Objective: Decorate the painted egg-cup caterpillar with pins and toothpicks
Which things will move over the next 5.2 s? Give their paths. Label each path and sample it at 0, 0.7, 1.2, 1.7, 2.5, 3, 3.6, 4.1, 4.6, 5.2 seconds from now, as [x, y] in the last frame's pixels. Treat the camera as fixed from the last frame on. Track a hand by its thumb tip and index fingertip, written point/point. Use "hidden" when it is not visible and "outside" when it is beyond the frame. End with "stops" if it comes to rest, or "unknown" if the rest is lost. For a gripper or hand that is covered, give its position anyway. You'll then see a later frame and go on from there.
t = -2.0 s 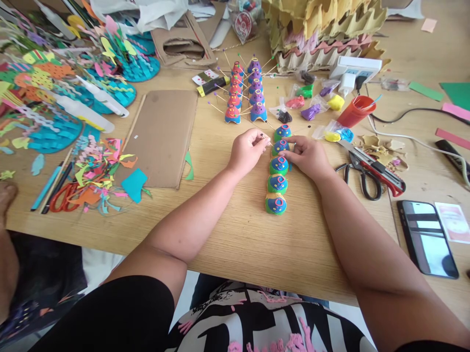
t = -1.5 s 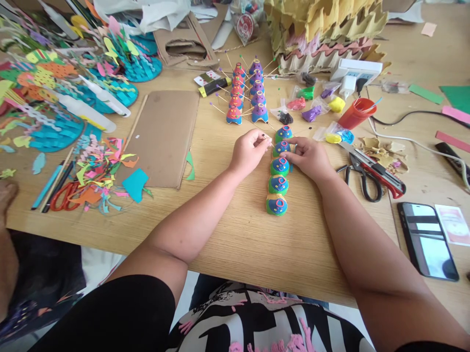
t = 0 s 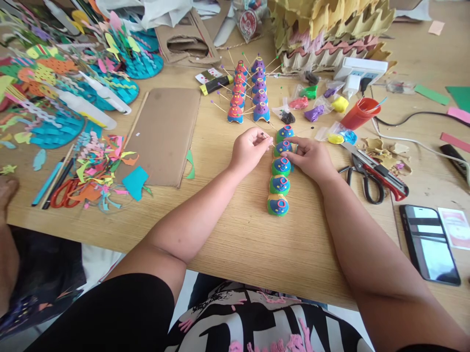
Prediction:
toothpick with black bead tip: hidden hidden hidden hidden [306, 144] [306, 144] [306, 143] [308, 147] [320, 131] [304, 138]
left hand: [270, 139]/[267, 140] [272, 142]/[270, 144] [275, 145]/[273, 147] [272, 141]/[270, 142] [262, 132]/[259, 122] [261, 128]/[254, 119] [262, 130]/[258, 122] [276, 136]/[279, 133] [277, 133]/[271, 139] [278, 133]/[272, 139]

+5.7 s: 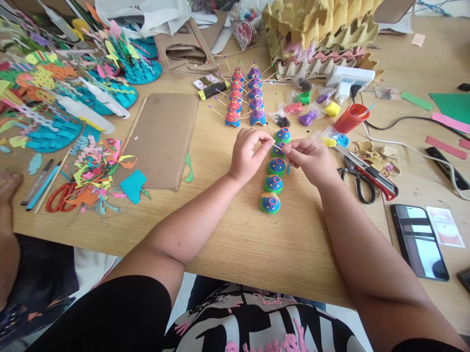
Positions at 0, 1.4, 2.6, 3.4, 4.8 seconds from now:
toothpick with black bead tip: [279, 148] [299, 139] [286, 145] [284, 144] [289, 146]
left hand: [274, 140]/[270, 142] [273, 138]/[271, 139] [280, 146]/[278, 148] [276, 144]/[277, 146] [274, 144]/[284, 133]
right hand: [280, 148]/[283, 152] [298, 133]/[295, 142] [289, 142]/[288, 148] [284, 145]/[286, 143] [291, 143]/[287, 155]

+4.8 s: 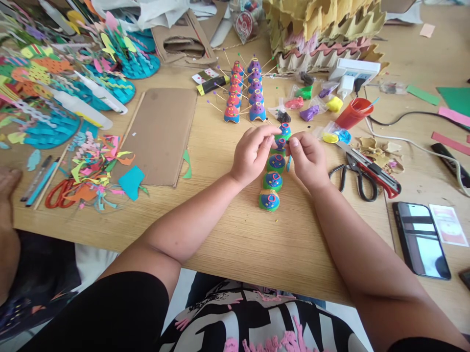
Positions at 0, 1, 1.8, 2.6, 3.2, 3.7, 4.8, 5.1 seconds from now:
left hand: [273, 139]/[285, 128] [282, 142]/[281, 140] [281, 143]/[290, 135] [280, 144]/[282, 142] stops
right hand: [291, 138]/[288, 151] [310, 121]/[300, 136] [290, 135]/[291, 144] [297, 129]/[291, 137] [297, 129]/[292, 146] [291, 136]/[288, 139] [292, 134]/[285, 140] [295, 131]/[287, 142]

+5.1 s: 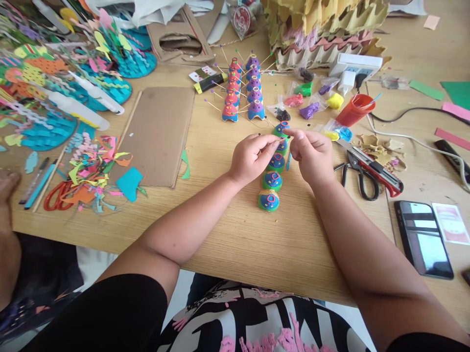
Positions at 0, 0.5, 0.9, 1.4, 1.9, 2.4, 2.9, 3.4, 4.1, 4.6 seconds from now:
toothpick with black bead tip: [288, 137] [292, 135] [286, 138] [300, 134] [307, 136] [319, 131] [313, 133] [310, 135] [306, 136] [304, 137]
left hand: [280, 141]/[281, 143] [278, 140]/[276, 146] [279, 141]/[276, 147] [251, 126]/[257, 120] [255, 129]/[250, 123] [269, 121]/[274, 111] [270, 143]/[291, 134] [271, 147]/[289, 143] [271, 146]/[285, 145] [275, 148]/[286, 141]
right hand: [293, 130]/[286, 141] [294, 131]/[292, 138] [287, 136]/[287, 142] [306, 121]/[306, 133] [318, 120]/[315, 137] [316, 127]/[312, 139] [309, 132]/[311, 143] [303, 133]/[306, 144] [299, 133]/[302, 144] [298, 134]/[299, 143]

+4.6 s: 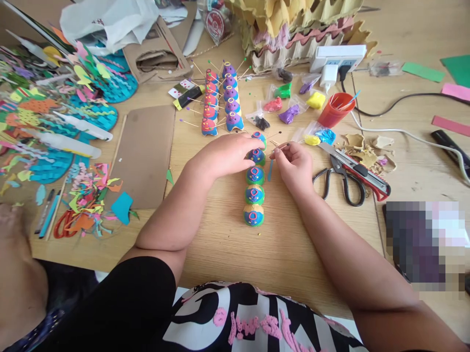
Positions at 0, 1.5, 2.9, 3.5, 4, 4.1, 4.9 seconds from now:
right hand: [271, 146]/[275, 154] [270, 155]/[271, 156] stops

